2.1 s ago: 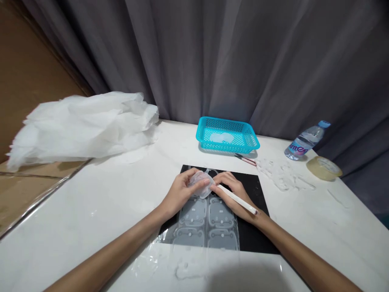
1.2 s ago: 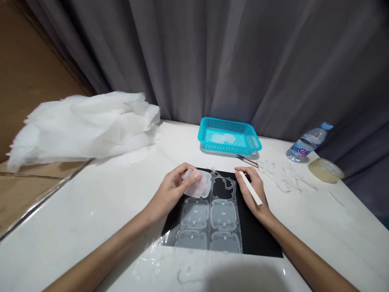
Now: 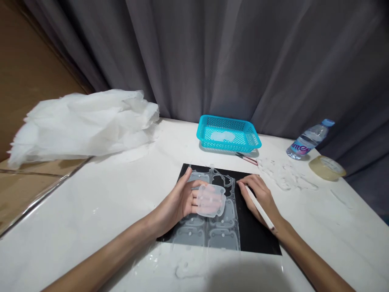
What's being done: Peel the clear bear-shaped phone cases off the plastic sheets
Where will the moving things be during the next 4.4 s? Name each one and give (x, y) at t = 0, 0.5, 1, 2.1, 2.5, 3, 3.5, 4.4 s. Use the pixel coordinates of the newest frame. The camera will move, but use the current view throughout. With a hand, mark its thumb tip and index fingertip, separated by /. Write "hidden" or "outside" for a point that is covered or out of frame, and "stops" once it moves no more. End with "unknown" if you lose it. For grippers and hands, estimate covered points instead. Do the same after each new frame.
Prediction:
white craft knife: (259, 207) (256, 207) (253, 207) (224, 207) (221, 201) (220, 208) (219, 208) (226, 208)
clear bear-shaped case: (210, 200) (209, 194) (218, 121) hidden hidden hidden hidden hidden
left hand: (194, 167)/(213, 186) (189, 163)/(215, 180) (219, 101)/(224, 117) (198, 209)/(203, 183) (197, 211)/(203, 182) (199, 210)/(204, 183) (199, 209)/(205, 180) (200, 195)/(193, 201)
right hand: (242, 183)/(238, 185) (240, 184)/(236, 187) (239, 184)/(235, 188) (201, 203)/(204, 203) (198, 202)/(202, 201) (199, 201)/(201, 202) (196, 201)/(199, 198) (203, 196)/(199, 192)

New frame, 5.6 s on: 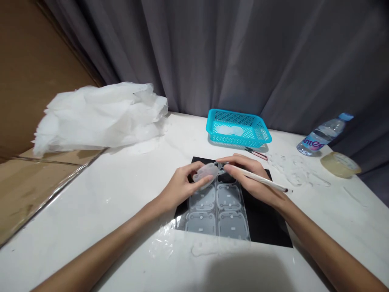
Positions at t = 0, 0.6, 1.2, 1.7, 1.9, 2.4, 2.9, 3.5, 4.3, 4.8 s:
white craft knife: (257, 178) (241, 196) (236, 205) (247, 196) (241, 204) (242, 199) (241, 201) (243, 203) (245, 197) (244, 204)
clear bear-shaped case: (206, 173) (201, 182) (194, 173) (200, 179) (200, 173) (202, 176) (203, 177) (188, 168) (202, 181) (198, 182)
left hand: (213, 175)/(209, 177) (211, 174)/(210, 178) (202, 160)/(198, 166) (206, 165)/(203, 171) (210, 176)/(202, 165) (212, 175)/(202, 174) (213, 178)/(203, 177) (201, 172)/(193, 170) (211, 185)/(205, 184) (206, 188)/(199, 185)
right hand: (225, 166)/(216, 162) (216, 178)/(212, 179) (220, 179)/(214, 181) (225, 172)/(222, 177) (216, 185)/(216, 186) (216, 181)/(215, 184) (214, 183)/(218, 191) (215, 187)/(220, 194) (216, 185)/(216, 190) (216, 187)/(217, 194)

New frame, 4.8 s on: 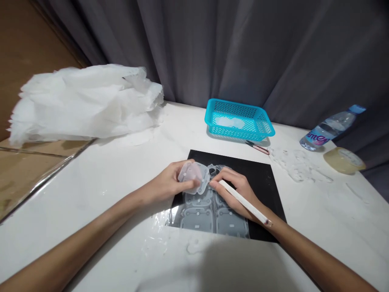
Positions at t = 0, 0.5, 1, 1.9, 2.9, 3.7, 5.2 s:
white craft knife: (244, 202) (243, 199) (245, 192) (242, 196) (249, 199) (251, 196) (260, 198)
clear bear-shaped case: (194, 178) (189, 180) (197, 187) (187, 186) (201, 188) (203, 186) (205, 174)
left hand: (202, 184)/(195, 181) (195, 185)/(188, 181) (209, 182)/(195, 191) (200, 175)/(188, 186) (208, 175)/(208, 190) (202, 164)/(217, 189) (207, 170)/(216, 172)
right hand: (213, 183)/(214, 190) (217, 178)/(218, 186) (210, 180)/(210, 184) (220, 171)/(223, 172) (215, 181)/(214, 188) (217, 176)/(216, 185) (226, 170)/(227, 190)

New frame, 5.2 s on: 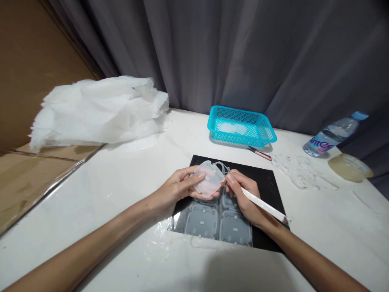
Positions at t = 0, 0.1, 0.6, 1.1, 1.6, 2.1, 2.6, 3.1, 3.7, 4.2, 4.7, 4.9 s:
white craft knife: (263, 204) (262, 206) (258, 196) (272, 133) (275, 207) (267, 208) (273, 216) (274, 230) (287, 175) (291, 182) (258, 204) (258, 204)
clear molded plastic sheet: (219, 208) (219, 208) (219, 208) (221, 204) (221, 199) (227, 197) (223, 202) stops
clear bear-shaped case: (230, 200) (230, 200) (230, 200) (235, 194) (233, 187) (235, 184) (235, 185) (235, 185) (242, 162) (216, 179) (213, 175) (214, 187)
clear bear-shaped case: (211, 192) (211, 192) (211, 192) (207, 185) (207, 178) stops
left hand: (210, 175)/(219, 177) (210, 174)/(218, 177) (212, 181)/(221, 180) (223, 222)/(230, 193) (225, 213)/(228, 185) (235, 212)/(238, 184) (235, 213)/(237, 186) (235, 213)/(236, 175) (235, 218)/(229, 163) (233, 185)/(216, 180) (227, 176)/(219, 184) (228, 180)/(226, 184)
right hand: (229, 175)/(229, 195) (225, 178)/(227, 193) (227, 170)/(226, 179) (255, 118)/(254, 128) (246, 197)/(243, 197) (240, 203)/(239, 203) (243, 204)/(244, 207) (237, 201)/(234, 196) (258, 157)/(256, 163) (254, 161)/(247, 167) (231, 184)/(229, 186) (231, 183)/(231, 184)

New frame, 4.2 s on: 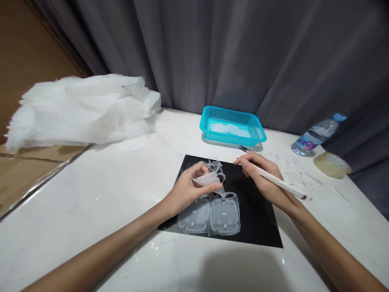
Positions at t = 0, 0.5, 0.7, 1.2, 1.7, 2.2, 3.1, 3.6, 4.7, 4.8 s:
white craft knife: (276, 180) (247, 202) (247, 202) (245, 206) (249, 201) (249, 196) (255, 205) (259, 209) (259, 185) (262, 159)
clear bear-shaped case: (207, 179) (204, 175) (205, 187) (207, 194) (192, 172) (208, 191) (214, 195) (216, 194) (219, 172) (230, 149)
left hand: (223, 184)/(206, 180) (217, 176)/(209, 184) (218, 180)/(216, 184) (219, 183)/(217, 187) (198, 154)/(195, 160) (213, 172)/(211, 180) (218, 179)/(218, 185) (219, 182)/(215, 183) (215, 192)/(212, 179) (212, 206)/(212, 180)
right hand: (243, 160)/(236, 167) (221, 183)/(220, 186) (222, 182)/(221, 184) (222, 184)/(221, 186) (233, 176)/(231, 180) (233, 174)/(230, 176) (228, 185)/(228, 189) (232, 185)/(227, 189) (230, 165)/(232, 172) (241, 137)/(242, 145)

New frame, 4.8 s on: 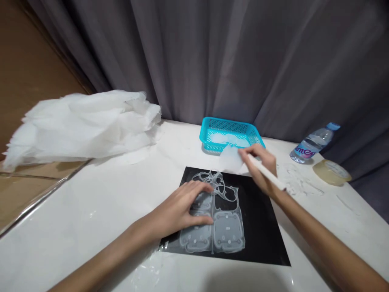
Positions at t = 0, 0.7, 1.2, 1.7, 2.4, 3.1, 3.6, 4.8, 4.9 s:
white craft knife: (265, 171) (237, 211) (229, 212) (228, 220) (231, 230) (228, 227) (230, 228) (253, 182) (266, 172)
clear molded plastic sheet: (213, 215) (213, 215) (213, 215) (213, 215) (213, 215) (213, 215) (213, 215) (210, 206) (210, 211)
clear bear-shaped case: (232, 160) (244, 131) stops
clear bear-shaped case: (201, 202) (201, 202) (201, 202) (201, 202) (201, 202) (201, 202) (201, 202) (217, 171) (233, 166)
left hand: (216, 221)/(215, 193) (205, 225)/(210, 179) (205, 224)/(208, 190) (204, 225)/(208, 188) (201, 223)/(209, 189) (202, 225)/(209, 191) (201, 225)/(210, 190) (201, 208)/(182, 214) (200, 209)/(180, 214)
right hand: (243, 149)/(244, 157) (210, 210)/(209, 205) (205, 213)/(209, 212) (204, 215)/(206, 217) (204, 217)/(205, 218) (204, 218)/(202, 219) (206, 216)/(207, 220) (234, 167)/(232, 174) (245, 156)/(243, 163)

